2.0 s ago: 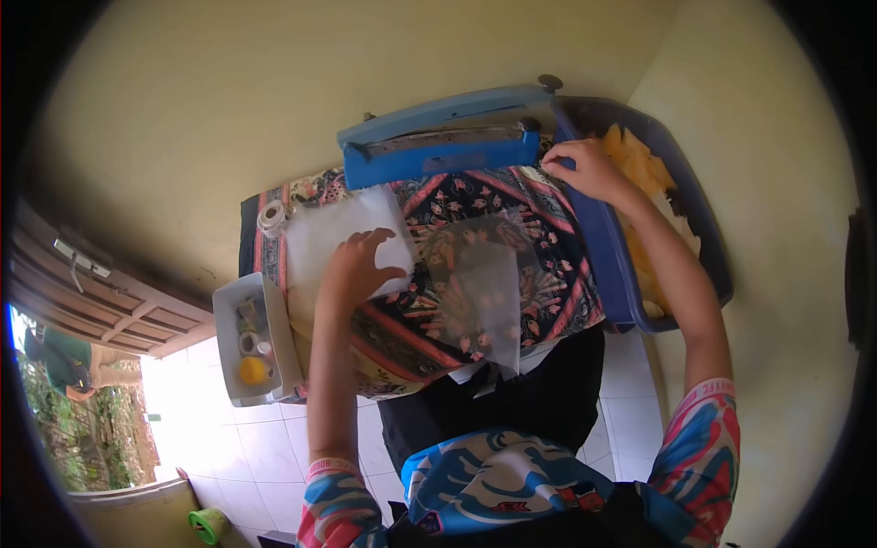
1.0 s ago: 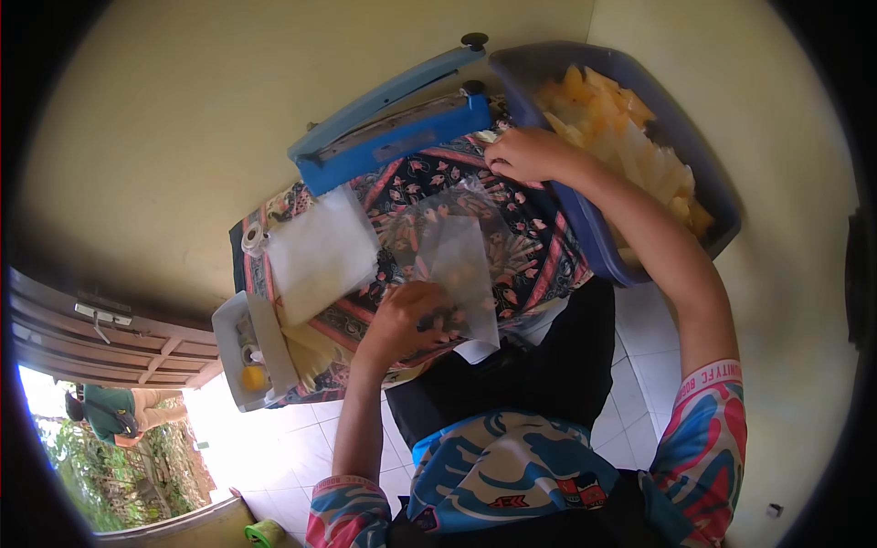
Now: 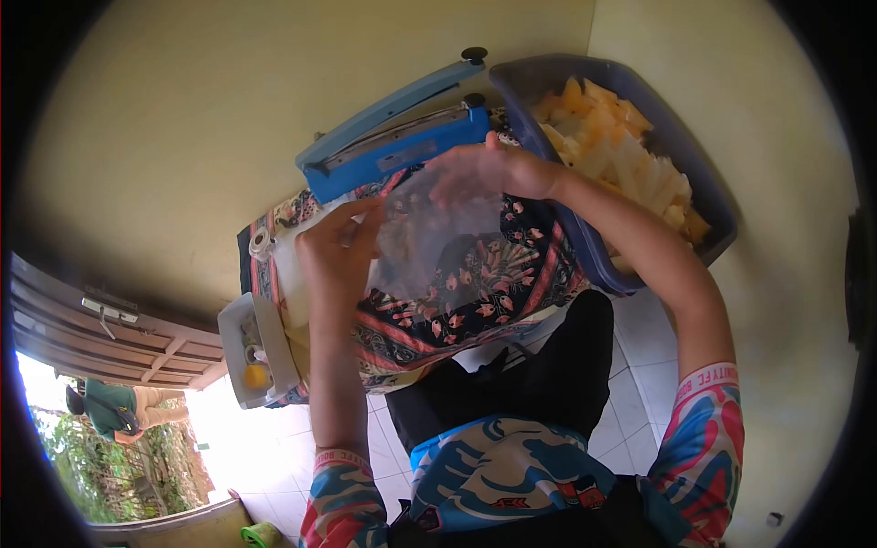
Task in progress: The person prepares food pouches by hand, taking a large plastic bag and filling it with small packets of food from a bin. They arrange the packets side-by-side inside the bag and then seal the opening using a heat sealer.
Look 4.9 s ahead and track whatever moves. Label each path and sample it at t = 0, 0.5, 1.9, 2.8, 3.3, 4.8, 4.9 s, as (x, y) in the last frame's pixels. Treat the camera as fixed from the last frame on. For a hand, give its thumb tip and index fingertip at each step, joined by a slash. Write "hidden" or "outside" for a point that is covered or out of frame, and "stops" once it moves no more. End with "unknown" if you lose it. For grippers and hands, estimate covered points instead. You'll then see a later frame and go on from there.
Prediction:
clear plastic bag: (432, 230) (412, 221) (316, 248) hidden hidden hidden hidden
left hand: (376, 215)/(375, 205) (345, 218)/(346, 198) (294, 208)/(298, 209) (439, 298)/(449, 263) (440, 243)/(440, 225) (445, 303)/(445, 297) (442, 301)/(442, 295)
right hand: (492, 129)/(428, 173) (454, 174)/(446, 175) (463, 235)/(459, 239) (483, 238)/(480, 229) (482, 227)/(482, 219) (517, 198)/(517, 189) (514, 201)/(514, 192)

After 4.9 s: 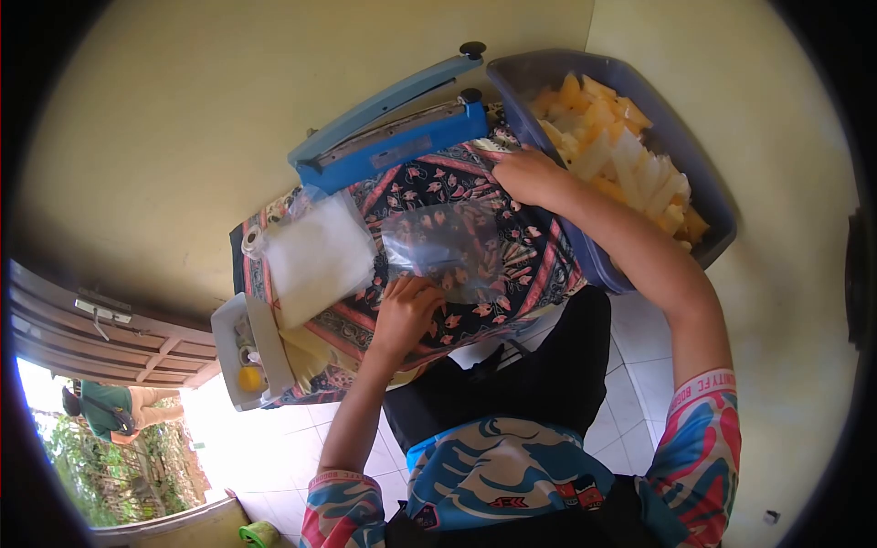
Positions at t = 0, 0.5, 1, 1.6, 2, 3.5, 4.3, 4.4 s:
clear plastic bag: (444, 249) (453, 258) (451, 266) (412, 131) (426, 196) (441, 207) (443, 199) (443, 198)
left hand: (438, 301)/(438, 295) (454, 296)/(451, 285) (440, 227)/(436, 200) (377, 134)/(374, 135) (450, 243)/(439, 238) (446, 235)/(454, 229) (450, 243)/(461, 235) (451, 242)/(461, 229)
right hand: (512, 199)/(512, 189) (500, 222)/(491, 210) (496, 224)/(490, 211) (496, 225)/(491, 212) (495, 226)/(495, 215) (453, 252)/(446, 240) (430, 216)/(428, 189) (428, 222)/(424, 193)

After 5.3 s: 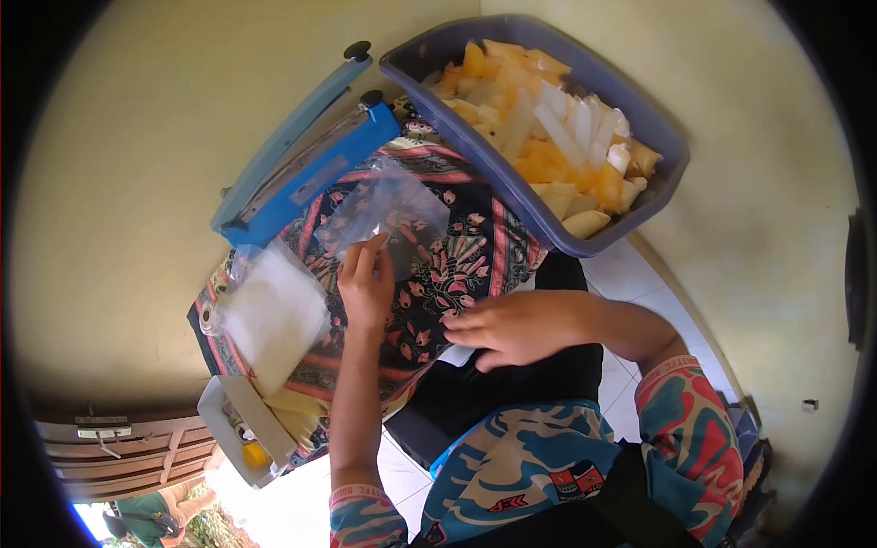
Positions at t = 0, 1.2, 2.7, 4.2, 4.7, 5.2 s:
clear plastic bag: (385, 219) (384, 218) (364, 218) (357, 223) (363, 219) (365, 229)
small white food packet: (554, 200) (573, 168) (387, 236) (322, 240) stops
left hand: (380, 249)/(383, 235) (376, 247)/(378, 240) (369, 246)/(370, 237) (359, 253)/(364, 241) (363, 253)/(368, 242) (367, 253)/(368, 241)
right hand: (482, 363)/(449, 333) (570, 159)/(569, 153) (383, 259)/(376, 214) (347, 248)/(336, 230) (347, 247)/(335, 226) (423, 337)/(405, 313)

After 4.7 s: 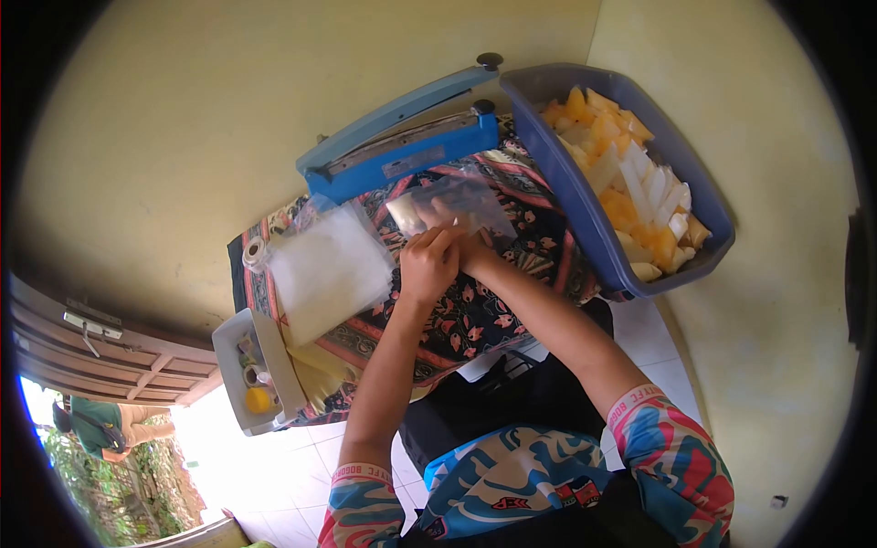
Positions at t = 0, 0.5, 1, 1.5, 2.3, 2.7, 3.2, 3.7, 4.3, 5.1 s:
small white food packet: (645, 271) (645, 271) (645, 271) (638, 258) (679, 219) (513, 305) (469, 244) (438, 207) (431, 209) (430, 205)
right hand: (422, 231)/(417, 208) (483, 330)/(472, 303) (654, 268)/(649, 251) (650, 266)/(635, 259) (689, 227)/(678, 171) (514, 313)/(509, 288) (464, 251)/(461, 226) (435, 218)/(431, 207) (433, 224)/(434, 199) (442, 242)/(443, 209)

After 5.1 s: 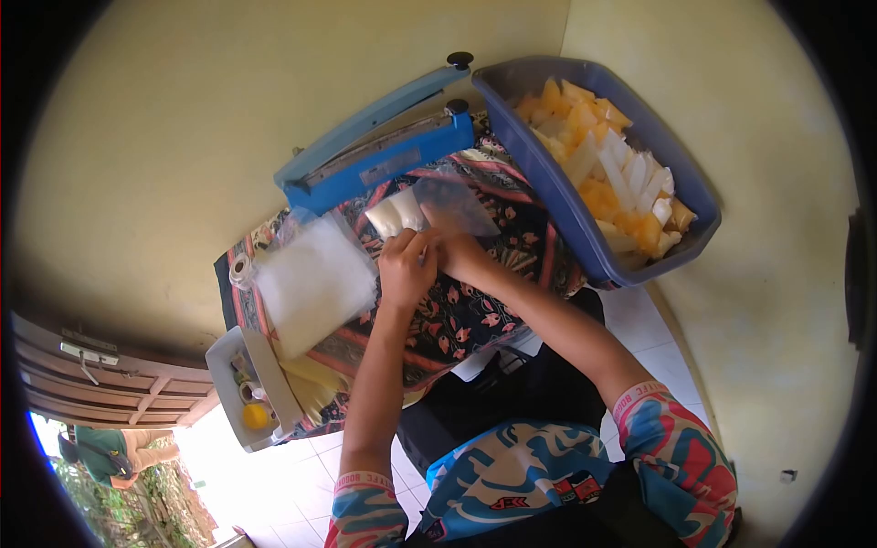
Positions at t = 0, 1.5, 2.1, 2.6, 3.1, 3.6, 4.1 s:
small white food packet: hidden (610, 204) (615, 220) (458, 256) (438, 214) (436, 210) (430, 200)
right hand: (423, 245)/(422, 213) (610, 214)/(604, 196) (641, 222)/(628, 198) (463, 270)/(475, 262) (445, 236)/(449, 210) (450, 229)/(441, 202) (434, 219)/(429, 199)

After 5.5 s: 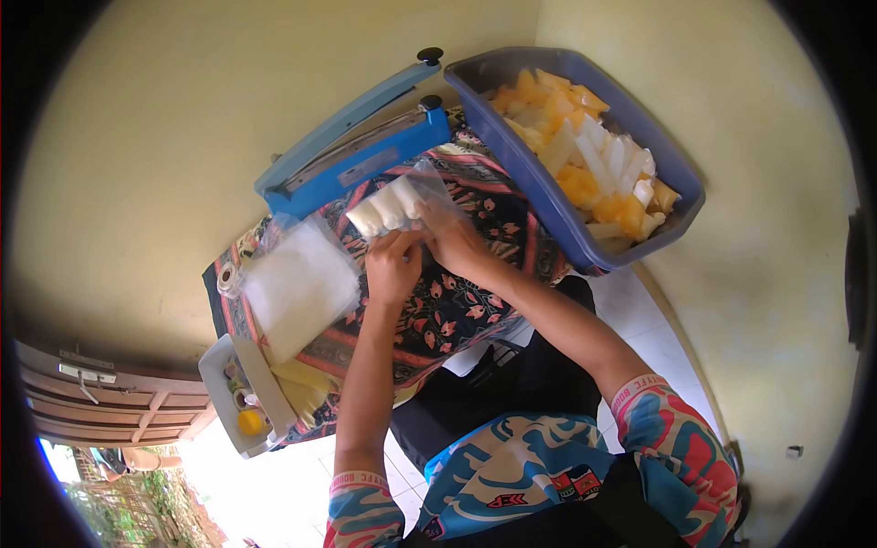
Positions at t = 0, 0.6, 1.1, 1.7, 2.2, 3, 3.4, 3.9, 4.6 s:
small white food packet: (643, 192) (644, 192) (646, 191) (657, 152) (492, 304) (436, 224) (440, 204) (444, 209) (432, 194)
right hand: (424, 226)/(419, 203) (624, 218)/(625, 208) (642, 193)/(642, 182) (677, 166)/(664, 141) (501, 287)/(496, 290) (447, 257)/(434, 234) (444, 236)/(440, 216) (462, 251)/(453, 229) (433, 243)/(443, 211)

